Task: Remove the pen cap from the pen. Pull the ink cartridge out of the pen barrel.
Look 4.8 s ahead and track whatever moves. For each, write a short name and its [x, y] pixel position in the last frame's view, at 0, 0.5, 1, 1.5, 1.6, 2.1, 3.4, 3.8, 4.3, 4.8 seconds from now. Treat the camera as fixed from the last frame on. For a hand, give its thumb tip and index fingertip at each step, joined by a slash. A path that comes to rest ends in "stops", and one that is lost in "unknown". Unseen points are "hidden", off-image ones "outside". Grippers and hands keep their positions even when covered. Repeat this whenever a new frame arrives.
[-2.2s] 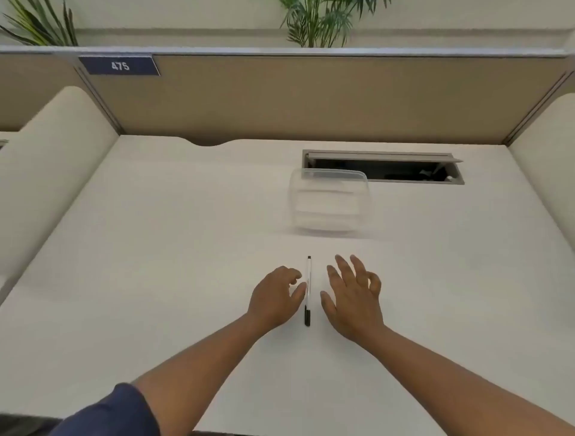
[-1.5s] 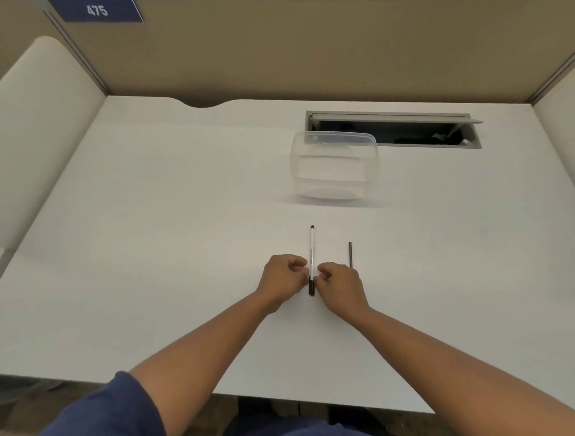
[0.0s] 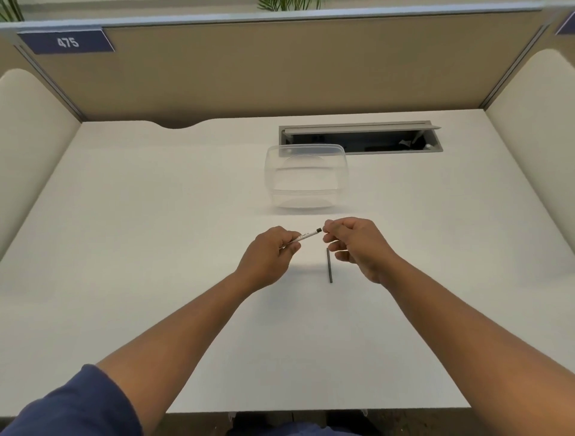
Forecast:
white pen with black cap: [296, 239] [285, 243] [282, 247] [280, 244] [278, 247] [299, 245] [285, 256] [288, 243] [285, 230] [285, 247]
left hand: [295, 242]/[301, 243] [301, 244]/[302, 242] [309, 249]/[309, 246] [306, 249]/[306, 248] [307, 251]/[304, 251] [312, 245]/[309, 260] [306, 260]/[298, 272] [313, 246]/[312, 257] [313, 234]/[311, 246] [312, 254]/[304, 266]
right hand: [327, 222]/[324, 232] [322, 245]/[319, 253] [321, 256]/[321, 259] [320, 255]/[320, 261] [320, 255]/[319, 263] [324, 243]/[323, 252] [313, 262]/[321, 277] [324, 249]/[332, 264] [324, 238]/[340, 252] [323, 252]/[334, 256]

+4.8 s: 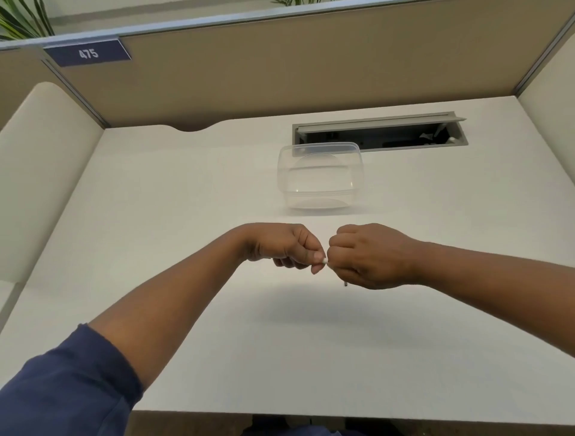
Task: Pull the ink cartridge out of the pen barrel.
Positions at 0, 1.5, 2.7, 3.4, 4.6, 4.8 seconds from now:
left hand: [324, 260]/[315, 273] [318, 247]/[313, 258] [322, 254]/[312, 267] [324, 251]/[321, 259] [322, 260]/[317, 275] [323, 256]/[321, 268]
right hand: [335, 259]/[347, 263] [331, 250]/[334, 267] [332, 258]/[349, 270] [334, 252]/[337, 268] [331, 260]/[343, 269] [334, 259]/[336, 274]

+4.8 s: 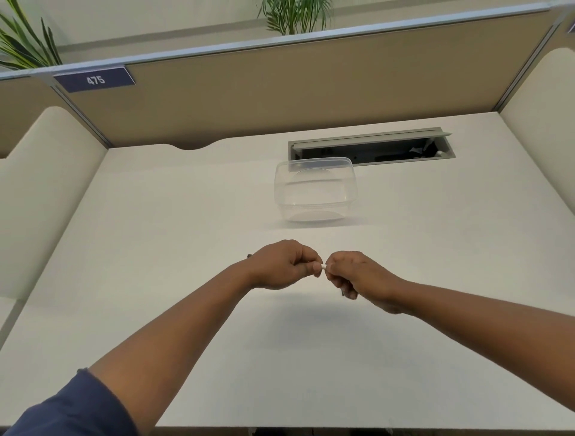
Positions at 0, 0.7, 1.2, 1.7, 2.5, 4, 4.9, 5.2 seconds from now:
left hand: [318, 265]/[317, 277] [318, 263]/[312, 270] [315, 269]/[304, 278] [312, 264]/[303, 273] [314, 261]/[309, 267] [318, 268]/[309, 281] [314, 265]/[310, 275] [316, 267]/[309, 276]
right hand: [329, 268]/[331, 282] [327, 268]/[332, 282] [330, 274]/[341, 285] [333, 269]/[326, 282] [325, 270]/[328, 282] [330, 270]/[342, 274] [324, 270]/[321, 283] [324, 272]/[326, 285]

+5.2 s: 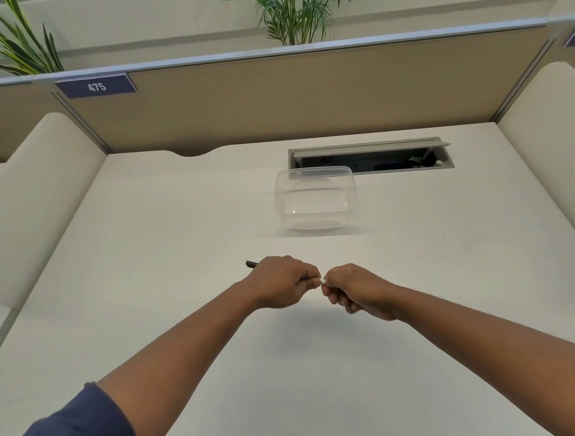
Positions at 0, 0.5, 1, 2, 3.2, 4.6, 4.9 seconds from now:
white pen with black cap: [288, 273] [288, 273] [289, 290] [318, 299] [327, 284] [332, 282] [332, 281]
left hand: [317, 278]/[310, 286] [313, 278]/[300, 289] [319, 286]/[317, 304] [319, 273]/[325, 273] [303, 272]/[304, 283] [305, 275]/[308, 283] [309, 269]/[313, 279]
right hand: [326, 283]/[327, 296] [324, 283]/[338, 292] [326, 292]/[338, 299] [322, 275]/[318, 289] [327, 279]/[335, 296] [329, 282]/[344, 293] [331, 278]/[342, 293]

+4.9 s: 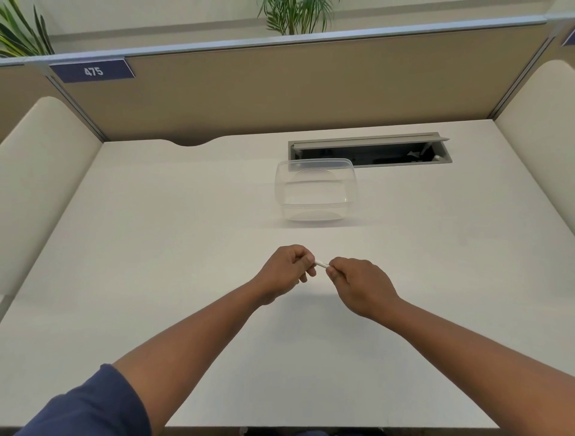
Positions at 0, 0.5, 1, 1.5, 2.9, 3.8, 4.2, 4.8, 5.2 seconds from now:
white pen with black cap: [332, 270] [336, 274] [342, 281] [344, 286] [353, 291] [352, 293] [352, 292] [335, 290] [332, 294]
left hand: [310, 258]/[313, 268] [309, 268]/[315, 271] [311, 281]/[304, 290] [311, 283]/[310, 293] [312, 289]/[314, 296] [312, 290]/[312, 296] [312, 289]/[314, 296] [313, 269]/[320, 267] [312, 265]/[319, 265]
right hand: [331, 267]/[342, 282] [333, 271]/[342, 285] [328, 278]/[343, 290] [333, 282]/[347, 294] [325, 288]/[331, 297] [327, 287]/[330, 293] [326, 287]/[329, 294] [328, 281]/[334, 297] [328, 286]/[321, 295]

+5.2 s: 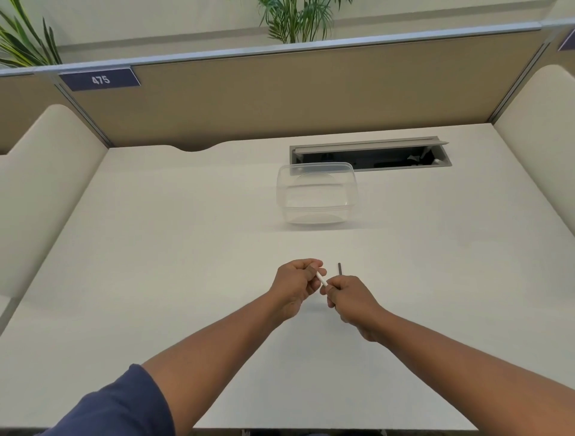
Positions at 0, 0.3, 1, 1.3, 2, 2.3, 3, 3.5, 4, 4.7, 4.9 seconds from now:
white pen with black cap: [333, 296] [339, 306] [314, 274] [295, 274] [296, 272] [295, 271] [294, 272] [291, 270] [290, 268] [303, 270] [304, 270]
thin black ink cartridge: hidden hidden hidden hidden hidden hidden [336, 273] [337, 273] [337, 271] [364, 268] [365, 273]
left hand: [314, 267]/[321, 266] [316, 267]/[326, 267] [329, 279]/[326, 278] [324, 276]/[321, 268] [324, 272]/[317, 284] [324, 273]/[307, 282] [326, 272]/[313, 287] [323, 272]/[315, 285] [320, 269]/[313, 281] [318, 264]/[312, 274] [315, 265]/[322, 268]
right hand: [329, 287]/[322, 297] [331, 292]/[320, 297] [327, 271]/[328, 280] [333, 269]/[332, 277] [339, 271]/[339, 280] [333, 268]/[334, 292] [339, 270]/[336, 285] [339, 274]/[337, 279] [339, 274]/[337, 276] [369, 276]/[375, 288] [365, 280]/[373, 289]

